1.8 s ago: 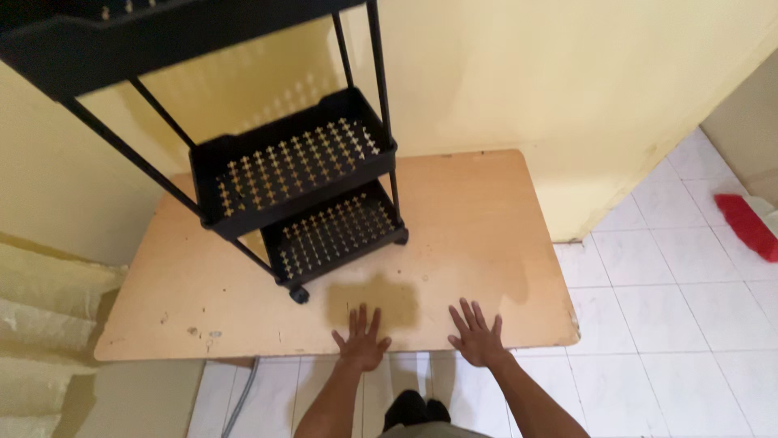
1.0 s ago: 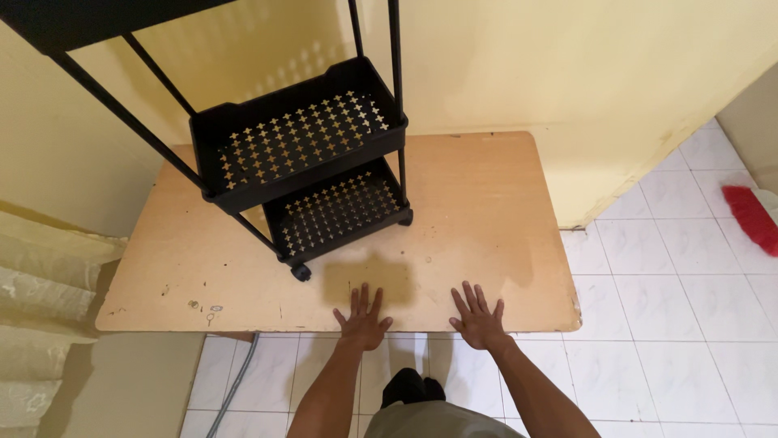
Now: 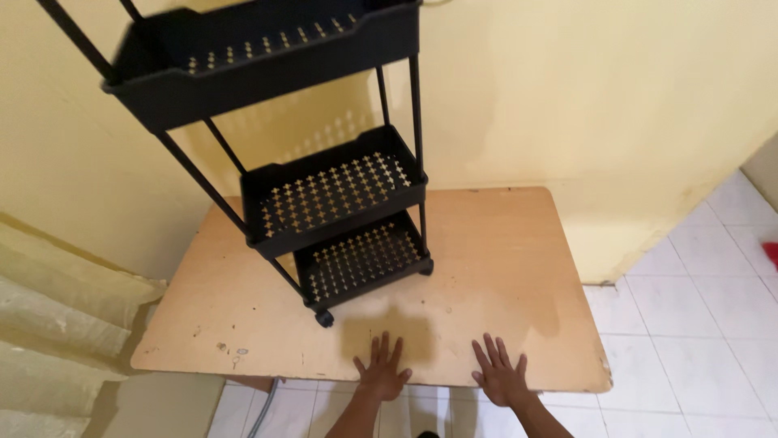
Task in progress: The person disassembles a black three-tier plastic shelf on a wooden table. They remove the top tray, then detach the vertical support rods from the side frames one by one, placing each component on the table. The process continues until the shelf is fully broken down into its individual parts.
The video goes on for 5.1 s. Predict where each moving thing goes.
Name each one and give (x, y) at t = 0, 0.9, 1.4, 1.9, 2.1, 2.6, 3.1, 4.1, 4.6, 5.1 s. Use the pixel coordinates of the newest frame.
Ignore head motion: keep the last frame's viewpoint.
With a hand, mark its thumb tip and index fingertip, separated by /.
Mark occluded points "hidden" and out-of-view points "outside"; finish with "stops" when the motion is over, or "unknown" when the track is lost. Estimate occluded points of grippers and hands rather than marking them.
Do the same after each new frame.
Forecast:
black tiered shelf rack on wheels: (333, 192) (333, 192) (333, 192) (333, 192) (323, 181) (319, 186) (313, 188) (316, 198) (312, 193) (308, 199)
left hand: (409, 371)/(399, 338) (370, 337)/(354, 315) (230, 198)/(197, 174) (165, 87)/(91, 21) (168, 77)/(138, 51) (167, 92)/(142, 72) (179, 108)/(124, 66) (260, 254)/(212, 233) (261, 254)/(209, 231) (210, 208)/(152, 196)
right hand: (476, 372)/(476, 343) (429, 309)/(432, 280) (392, 170)/(400, 133) (359, 43)/outside (363, 38)/outside (368, 45)/outside (372, 63)/outside (395, 188)/(399, 151) (395, 189)/(401, 153) (375, 132)/(404, 90)

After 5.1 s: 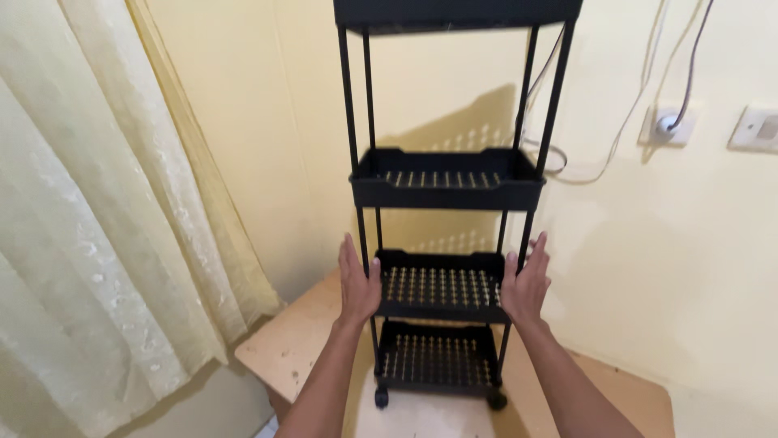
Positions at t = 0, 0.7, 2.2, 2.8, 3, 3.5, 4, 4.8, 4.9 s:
black tiered shelf rack on wheels: (440, 282) (449, 275) (458, 279) (463, 285) (461, 287) (492, 294) (546, 342) (545, 397) (545, 406)
black perforated plastic tray: (456, 12) outside (461, 18) (452, 16) (451, 13) (449, 2) (365, 58) (323, 220) (320, 242)
left hand: (375, 258)/(346, 236) (379, 176)/(376, 156) (455, 200)/(444, 178) (502, 209)/(488, 195) (497, 212)/(485, 198) (509, 210)/(493, 199) (496, 233)/(478, 220) (415, 297)/(411, 291) (411, 312)/(406, 307)
right hand: (511, 256)/(545, 235) (525, 185)/(539, 160) (527, 287)/(522, 298) (514, 299)/(505, 314) (511, 301)/(501, 318) (538, 307)/(522, 311) (593, 326)/(597, 357) (575, 363)/(609, 388) (570, 371)/(607, 392)

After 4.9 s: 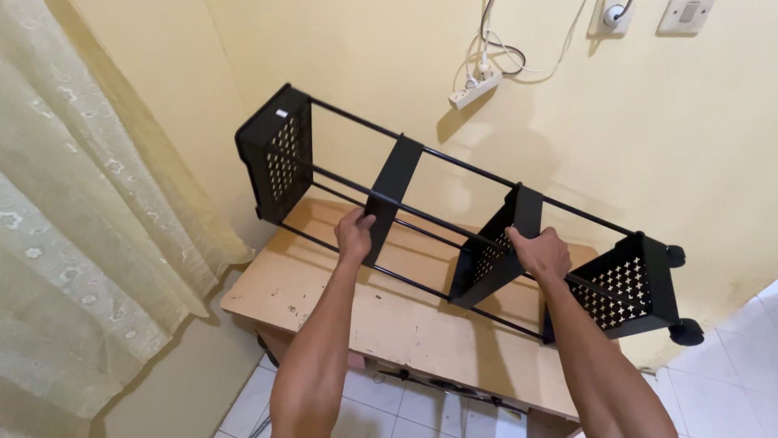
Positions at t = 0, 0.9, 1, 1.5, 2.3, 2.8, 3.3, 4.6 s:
black tiered shelf rack on wheels: (491, 248) (489, 260) (492, 258) (500, 250) (508, 241) (498, 238) (498, 238) (485, 228)
black perforated plastic tray: (276, 153) (307, 210) (310, 214) (320, 213) (321, 228) (318, 228) (318, 228) (317, 219)
left hand: (372, 217)/(368, 214) (376, 251)/(371, 252) (378, 253)/(373, 254) (386, 251)/(382, 249) (397, 258)/(392, 260) (369, 263)/(367, 258) (285, 240)/(288, 242) (292, 213)/(297, 223)
right hand: (509, 231)/(538, 243) (492, 245)/(526, 250) (494, 245)/(527, 249) (501, 240)/(533, 244) (509, 232)/(539, 230) (500, 228)/(531, 219) (359, 216)/(361, 209) (307, 230)/(320, 227)

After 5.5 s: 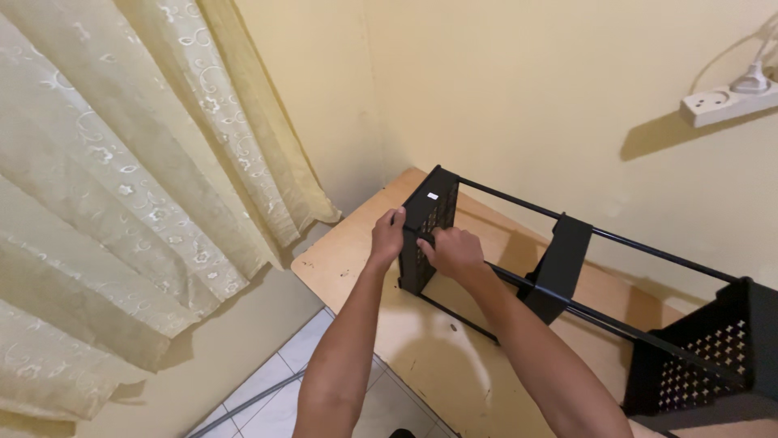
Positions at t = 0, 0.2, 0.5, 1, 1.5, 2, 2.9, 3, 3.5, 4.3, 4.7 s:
black tiered shelf rack on wheels: (693, 353) (697, 356) (697, 359) (706, 382) (714, 386) (716, 368) (687, 343) (683, 343) (683, 340) (676, 338) (680, 345)
black perforated plastic tray: (428, 226) (427, 229) (425, 233) (413, 260) (408, 268) (408, 264) (410, 263) (409, 263) stops
left hand: (401, 208)/(403, 219) (400, 211)/(401, 220) (397, 214)/(398, 227) (392, 241)/(389, 252) (394, 241)/(391, 242) (405, 211)/(402, 213) (408, 196)/(402, 209) (408, 195)/(401, 210) (405, 195)/(399, 211) (397, 200)/(394, 210) (401, 193)/(395, 208)
right hand: (419, 244)/(438, 243) (424, 249)/(445, 251) (427, 253)/(446, 255) (420, 284)/(437, 285) (429, 264)/(441, 268) (449, 223)/(456, 208) (427, 219)/(439, 216) (427, 220)/(440, 217) (424, 219)/(439, 218) (415, 221)/(443, 221) (423, 223)/(442, 214)

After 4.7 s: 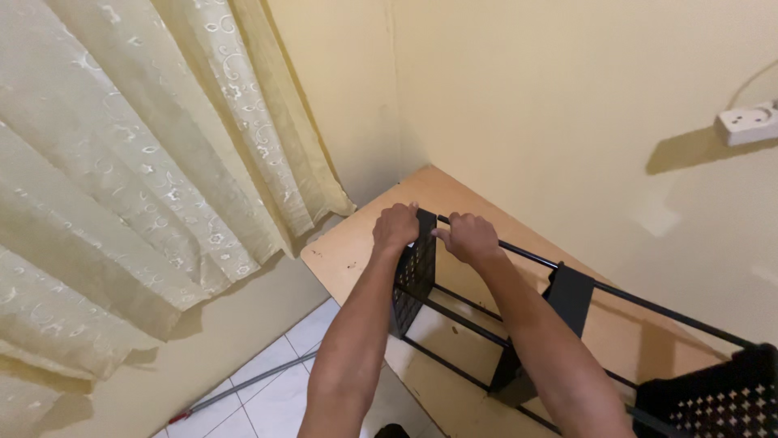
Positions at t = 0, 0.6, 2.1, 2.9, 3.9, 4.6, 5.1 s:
black tiered shelf rack on wheels: (699, 395) outside outside outside outside outside outside
black perforated plastic tray: (412, 270) (413, 273) (419, 274) (408, 268) (431, 260) (428, 264) (430, 272)
left hand: (414, 202)/(406, 216) (401, 248)/(393, 248) (534, 385)/(527, 365) (523, 374)/(517, 371) (546, 336)/(548, 322) (538, 326)/(541, 310) (530, 330)/(534, 317)
right hand: (434, 234)/(455, 226) (481, 268)/(492, 251) outside outside (731, 412)/outside (700, 389)/(740, 400) (700, 399)/(739, 407)

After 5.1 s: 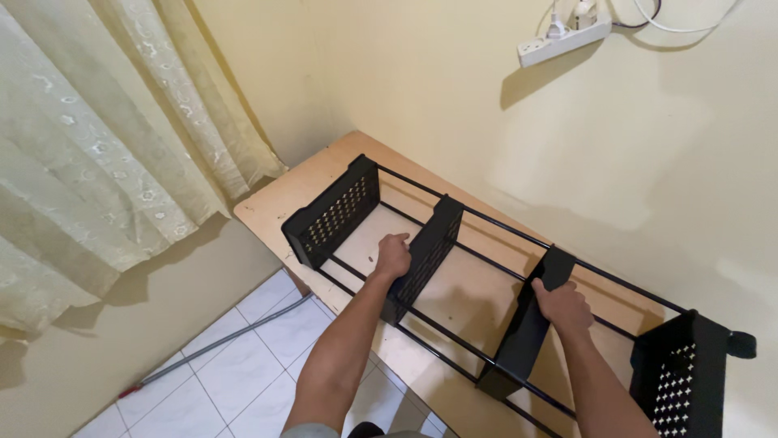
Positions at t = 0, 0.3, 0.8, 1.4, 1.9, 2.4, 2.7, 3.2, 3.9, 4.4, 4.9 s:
black tiered shelf rack on wheels: (525, 322) (508, 327) (508, 327) (487, 285) (476, 275) (478, 279) (481, 279) (494, 288) (511, 282) stops
black perforated plastic tray: (332, 212) (331, 213) (331, 213) (332, 209) (330, 203) (332, 206) (330, 204) (332, 204) (334, 211) (278, 183) (243, 177)
left hand: (403, 244)/(407, 234) (355, 247)/(357, 239) (262, 264)/(265, 261) (275, 229)/(276, 229) (283, 225)/(285, 227) (282, 230)/(284, 232) (280, 226)/(282, 227) (282, 226)/(285, 228) (288, 228)/(288, 228) (253, 210)/(250, 207) (214, 221)/(210, 211)
right hand: (533, 283)/(568, 288) (518, 275)/(546, 249) (362, 254)/(364, 253) (294, 247)/(305, 244) (288, 242)/(303, 244) (285, 249)/(300, 251) (285, 248)/(302, 254) (292, 252)/(308, 253) (307, 257)/(321, 257) (291, 219)/(306, 224) (243, 200)/(260, 189)

